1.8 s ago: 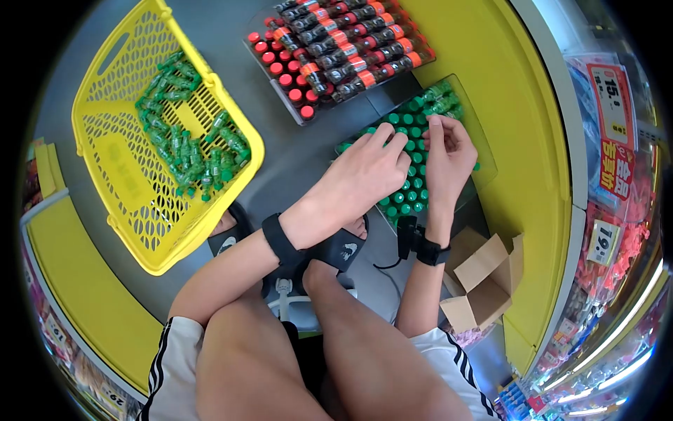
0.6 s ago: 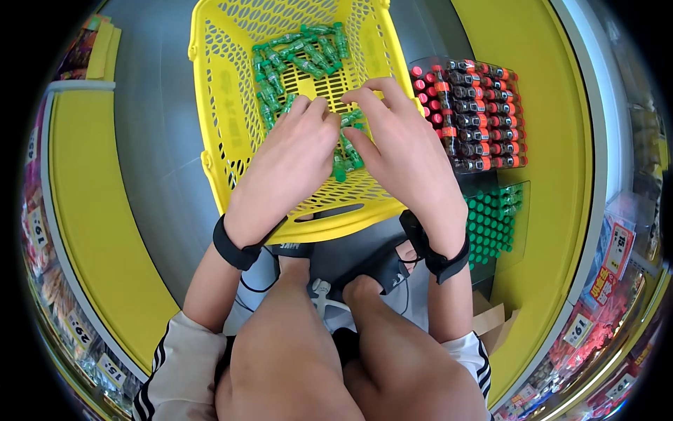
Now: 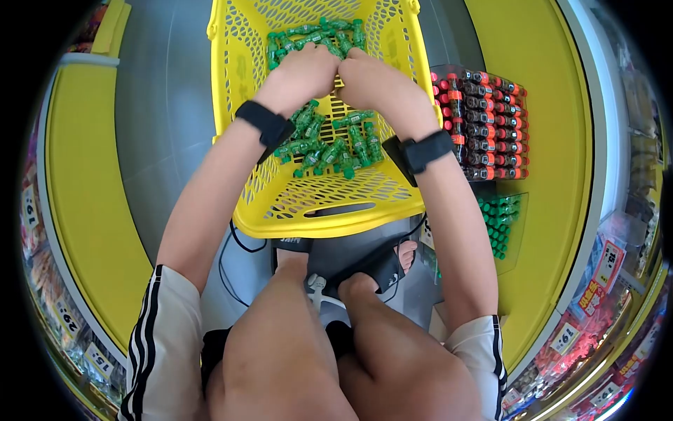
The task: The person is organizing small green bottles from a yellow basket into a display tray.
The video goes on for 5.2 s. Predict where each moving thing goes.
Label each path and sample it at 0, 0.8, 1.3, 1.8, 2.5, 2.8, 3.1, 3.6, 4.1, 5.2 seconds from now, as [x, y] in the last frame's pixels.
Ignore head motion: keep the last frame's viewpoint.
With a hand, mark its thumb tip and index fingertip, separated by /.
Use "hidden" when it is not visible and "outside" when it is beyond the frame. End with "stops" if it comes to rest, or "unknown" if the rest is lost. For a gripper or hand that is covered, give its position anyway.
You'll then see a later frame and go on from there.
small green bottle: [322, 63] [324, 66] [328, 81] [329, 103] [352, 134] [369, 155] [388, 164] [406, 175] [447, 193] hidden
left hand: [318, 72]/[325, 66] [306, 75]/[316, 74] [305, 86]/[311, 83] [304, 113]/[306, 106] [343, 156]/[342, 129] [365, 169]/[364, 142] [380, 180]/[379, 145] [408, 195]/[412, 153] [449, 217]/[454, 170] [503, 241]/[520, 235]
right hand: [346, 85]/[342, 75] [337, 88]/[331, 81] [341, 95]/[339, 92] [361, 115]/[357, 114] [380, 143]/[370, 143] [389, 166]/[381, 157] [397, 190]/[395, 144] [403, 201]/[418, 154] [431, 221]/[456, 185] [498, 244]/[508, 241]

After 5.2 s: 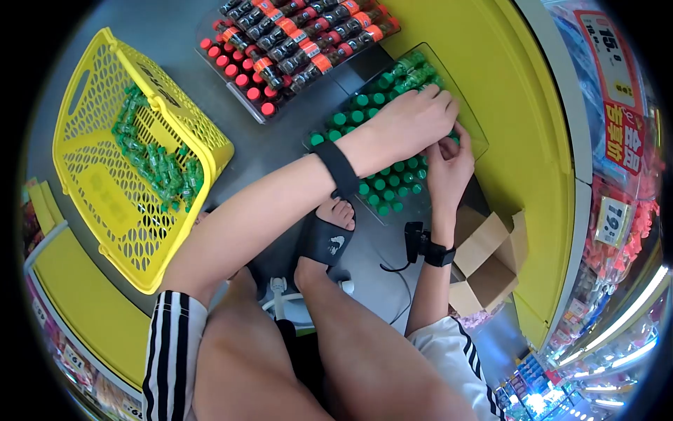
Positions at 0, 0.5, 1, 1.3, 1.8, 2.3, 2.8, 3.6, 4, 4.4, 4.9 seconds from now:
small green bottle: hidden hidden [442, 101] [441, 101] [441, 100] [441, 99] [435, 105] [437, 101] [437, 101] [436, 101] [428, 99]
left hand: [429, 123]/[448, 100] [442, 134]/[437, 105] [435, 131]/[429, 89] unknown
right hand: [430, 131]/[447, 118] [429, 113]/[443, 107] [429, 104]/[444, 106] [428, 104]/[446, 105] [429, 102]/[446, 105] [433, 103]/[449, 105] [427, 106]/[442, 108] [427, 102]/[443, 106] [428, 100]/[444, 105] [428, 101]/[445, 108] [421, 100]/[447, 98]

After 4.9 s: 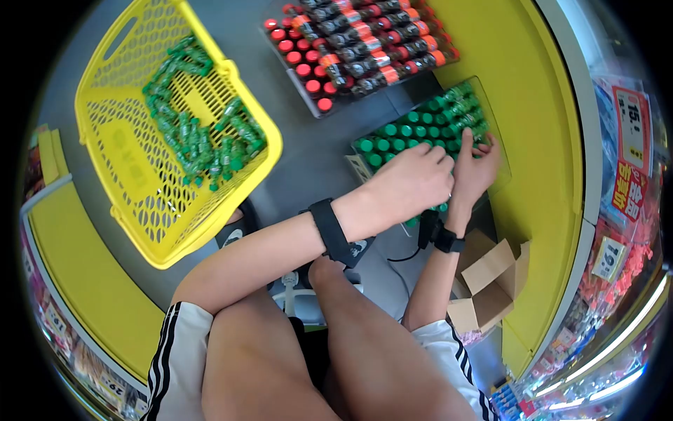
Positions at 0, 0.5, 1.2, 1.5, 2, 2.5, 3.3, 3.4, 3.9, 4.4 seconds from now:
small green bottle: [192, 67] [192, 67] [192, 67] [192, 67] [192, 67] [194, 74] [203, 89] [196, 91] [172, 124] [283, 121]
left hand: [429, 188]/[436, 180] [312, 147]/[310, 134] [159, 125]/[157, 117] [156, 101]/[164, 87] [192, 93]/[199, 81] [189, 97]/[198, 87] [186, 107]/[194, 99] [182, 105]/[187, 99] [168, 127]/[174, 105] [256, 109]/[295, 84]
right hand: [470, 130]/[489, 133] [352, 121]/[357, 107] [157, 122]/[149, 111] [179, 96]/[176, 84] [213, 82]/[208, 69] [217, 83]/[209, 76] [227, 103]/[227, 98] [223, 108]/[225, 101] [215, 150]/[215, 144] [302, 177]/[325, 159]

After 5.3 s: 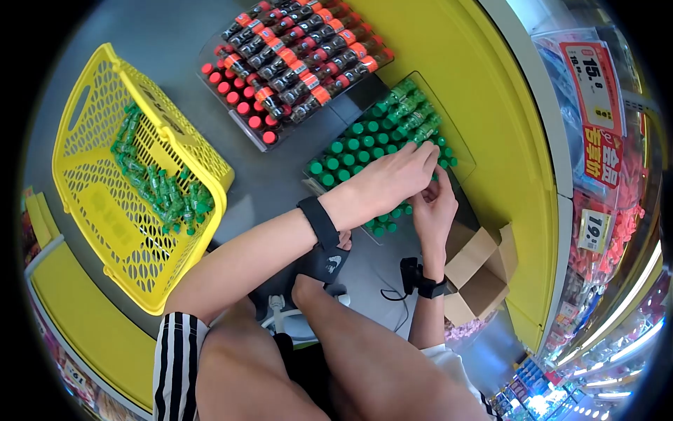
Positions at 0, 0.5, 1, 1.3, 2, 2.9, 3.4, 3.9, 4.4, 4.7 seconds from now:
small green bottle: [433, 172] [434, 148] [434, 141] [434, 140] [433, 139] [433, 139] [433, 138] [432, 139] [400, 126] hidden
left hand: [409, 176]/[428, 146] [389, 186]/[402, 171] [384, 188]/[410, 163] [386, 184]/[411, 157] [386, 186]/[409, 160] [387, 188]/[411, 161] [390, 187]/[412, 160] [387, 191]/[410, 162] [353, 204]/[359, 189] [245, 184]/[240, 171]
right hand: [411, 181]/[429, 160] [424, 146]/[437, 145] [429, 139]/[439, 140] [429, 139]/[441, 138] [432, 137]/[438, 139] [430, 137]/[438, 138] [431, 136]/[437, 137] [433, 142]/[446, 142] [383, 140]/[387, 135] [262, 153]/[262, 139]

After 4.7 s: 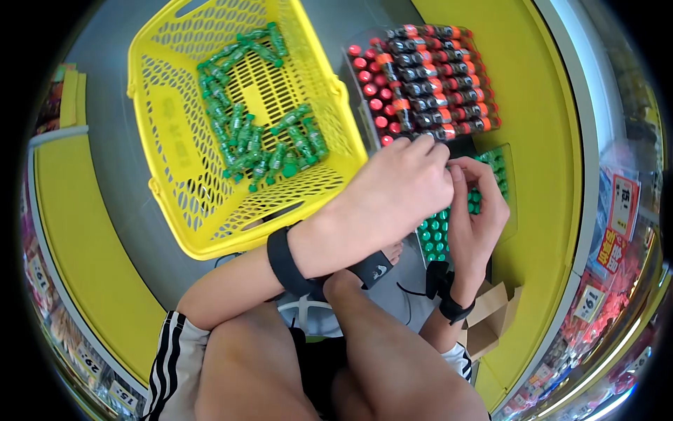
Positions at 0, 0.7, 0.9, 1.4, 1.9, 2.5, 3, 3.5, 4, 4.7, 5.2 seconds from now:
small green bottle: [266, 54] [266, 54] [266, 54] [266, 54] [272, 52] [274, 82] [275, 100] [266, 108] [313, 161] [451, 223] [489, 232]
left hand: [417, 182]/[421, 170] [266, 99]/[263, 90] [257, 85]/[255, 82] [263, 90]/[265, 70] [266, 89]/[265, 69] [262, 93]/[258, 81] [249, 97]/[256, 95] [245, 110]/[248, 98] [278, 167]/[282, 147] [418, 236]/[420, 222] [461, 238]/[476, 237]
right hand: [449, 168]/[455, 159] [276, 117]/[276, 103] [269, 98]/[272, 92] [276, 83]/[279, 76] [280, 84]/[277, 74] [285, 79]/[283, 73] [293, 104]/[293, 91] [283, 102]/[289, 105] [360, 182]/[363, 166] [459, 229]/[463, 206] [495, 229]/[496, 215]

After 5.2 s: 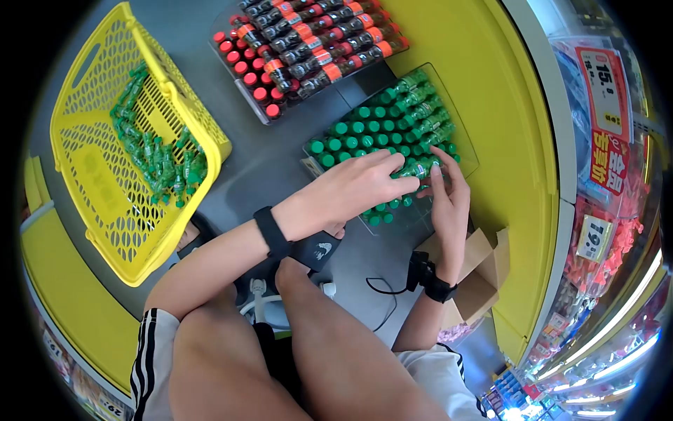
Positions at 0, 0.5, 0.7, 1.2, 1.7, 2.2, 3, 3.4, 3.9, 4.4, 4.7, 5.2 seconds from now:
small green bottle: [417, 168] [440, 154] [443, 150] [444, 146] [445, 145] [444, 145] [443, 145] [429, 125] hidden hidden hidden hidden
left hand: [382, 187]/[399, 181] [405, 182]/[418, 176] [411, 177]/[428, 166] [401, 179]/[427, 163] [393, 182]/[424, 163] [393, 184]/[420, 162] [386, 192]/[415, 169] [371, 195]/[379, 184] [272, 196]/[266, 163] [156, 154]/[153, 135] [137, 164]/[137, 147] [147, 158]/[155, 147]
right hand: [432, 163]/[431, 145] [435, 156]/[447, 151] [438, 150]/[455, 148] [448, 143]/[461, 143] [439, 148]/[457, 144] [439, 147]/[457, 145] [442, 142]/[460, 141] [416, 131]/[421, 126] [285, 115]/[292, 111] [161, 156]/[162, 151] [132, 160]/[136, 154] [158, 126]/[164, 125]

